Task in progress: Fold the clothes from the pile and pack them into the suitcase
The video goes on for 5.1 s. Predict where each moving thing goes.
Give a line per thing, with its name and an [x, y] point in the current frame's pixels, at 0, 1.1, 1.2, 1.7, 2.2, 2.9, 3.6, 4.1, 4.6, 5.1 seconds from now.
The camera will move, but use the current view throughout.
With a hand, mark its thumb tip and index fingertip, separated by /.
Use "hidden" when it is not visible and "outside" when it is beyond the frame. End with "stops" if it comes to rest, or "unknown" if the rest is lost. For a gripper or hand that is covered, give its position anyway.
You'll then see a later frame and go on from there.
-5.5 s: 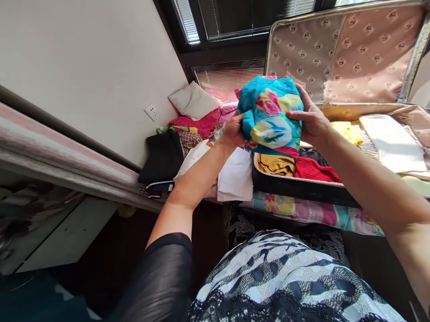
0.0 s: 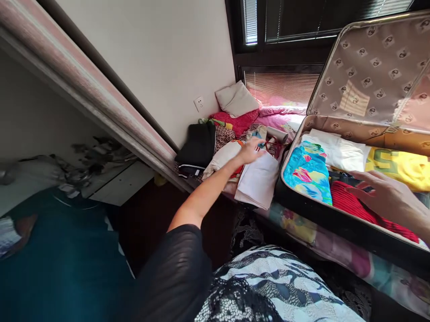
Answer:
white shirt with orange cartoon print: [222, 159] [213, 148] [216, 147] [228, 139] [259, 161] [419, 136] [395, 160] [404, 166] stops
white and blue garment: hidden [226, 157] [226, 157] [226, 157] [226, 157] [226, 157] [226, 157] [226, 157] [230, 152] [245, 132]
left hand: [265, 153]/[268, 144] [219, 140]/[217, 138] [218, 137]/[218, 135] [226, 129]/[228, 125] [246, 194]/[255, 169] [292, 162]/[290, 157] [316, 166]/[318, 166] [305, 157]/[309, 156] [232, 161]/[230, 152] [231, 115]/[239, 118]
right hand: [348, 188]/[342, 175] [317, 178]/[314, 176] [312, 169]/[308, 166] [257, 125]/[250, 134] [258, 145]/[266, 147] outside [417, 150]/outside unknown

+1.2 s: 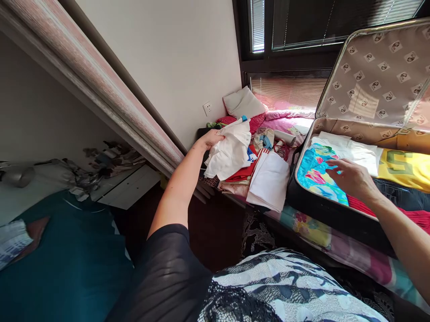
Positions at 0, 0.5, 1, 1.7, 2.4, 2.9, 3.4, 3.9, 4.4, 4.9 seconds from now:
white shirt with orange cartoon print: [229, 149] [244, 141] [277, 161] outside [411, 161] [421, 167] stops
white and blue garment: [250, 157] [250, 157] [250, 157] [250, 157] [250, 157] [250, 157] [241, 152] [261, 131] [373, 135] [334, 137]
left hand: [230, 140]/[230, 138] [241, 131]/[242, 127] [262, 195]/[270, 170] [307, 162]/[304, 159] [330, 168]/[333, 167] [319, 158]/[323, 157] [242, 163]/[239, 155] [246, 118]/[252, 120] [316, 146]/[310, 145] [319, 169]/[324, 157]
right hand: [327, 170]/[322, 167] [273, 126]/[263, 136] [275, 146]/[283, 148] outside outside unknown

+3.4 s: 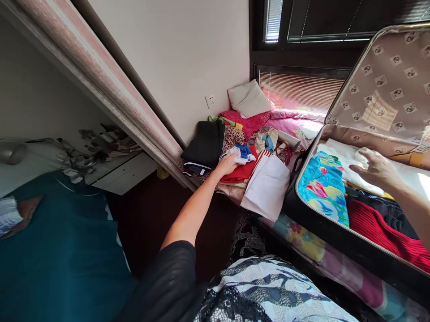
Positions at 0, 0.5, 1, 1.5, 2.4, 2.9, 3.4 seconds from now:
white and blue garment: [240, 155] [262, 138] [369, 164] [336, 152] stops
left hand: [240, 164]/[239, 155] [250, 118]/[256, 121] [323, 158]/[316, 155] [322, 182]/[330, 170] [331, 188]/[330, 185] [276, 148]/[276, 147] [298, 132]/[292, 127]

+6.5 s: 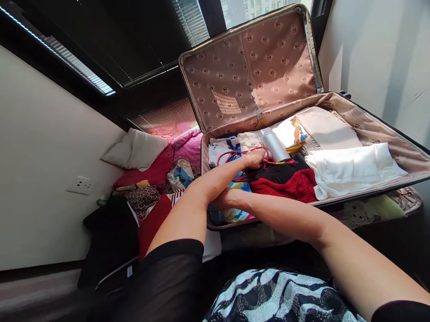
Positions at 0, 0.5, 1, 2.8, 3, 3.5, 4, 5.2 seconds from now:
white garment with red lettering: [210, 240] [210, 240] [210, 240] [180, 261] [166, 302] [223, 198] [247, 230] [243, 197]
left hand: [261, 165]/[266, 154] [183, 178]/[189, 168] [170, 250]/[164, 233] [176, 276]/[173, 267] [156, 310]/[152, 288] [200, 214]/[201, 194] [205, 230]/[205, 219] [217, 205]/[222, 210]

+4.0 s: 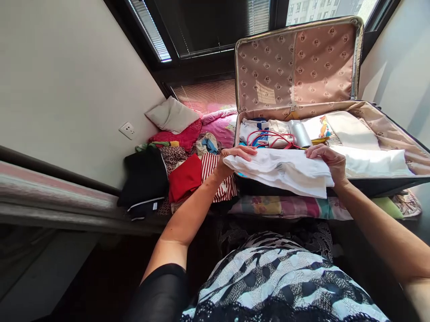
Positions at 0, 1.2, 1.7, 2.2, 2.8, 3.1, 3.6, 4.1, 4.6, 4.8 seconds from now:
white garment with red lettering: [281, 170] [268, 163] stops
plain red garment: [185, 178] [185, 178] [185, 178] [183, 177] [187, 166] [185, 173] [190, 176] [185, 179] [181, 176] [182, 173]
left hand: [252, 162]/[245, 162] [243, 168]/[246, 172] unknown
right hand: [305, 160]/[312, 161] [293, 161]/[291, 160] [277, 171]/[270, 163] [276, 166]/[267, 155] [222, 207]/[216, 204] [224, 207]/[218, 205] [213, 201]/[208, 199] [186, 201]/[181, 194] [201, 174]/[200, 146] [194, 181]/[189, 150]

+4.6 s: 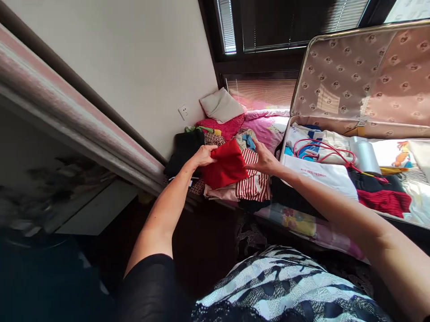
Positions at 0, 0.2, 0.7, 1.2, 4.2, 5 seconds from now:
plain red garment: [224, 164] [232, 162] [278, 152] [309, 145] stops
red and white striped garment: [254, 179] [254, 179] [254, 179] [254, 179] [221, 167] [225, 169]
beige patterned garment: [222, 189] [222, 189] [222, 189] [222, 189] [222, 189] [198, 179]
left hand: [216, 161]/[217, 157] [222, 157]/[216, 152] [259, 133]/[253, 129] [228, 163]/[223, 162] [219, 167]/[219, 165] [225, 184]/[220, 180]
right hand: [242, 168]/[247, 140] [239, 173]/[239, 142] unknown

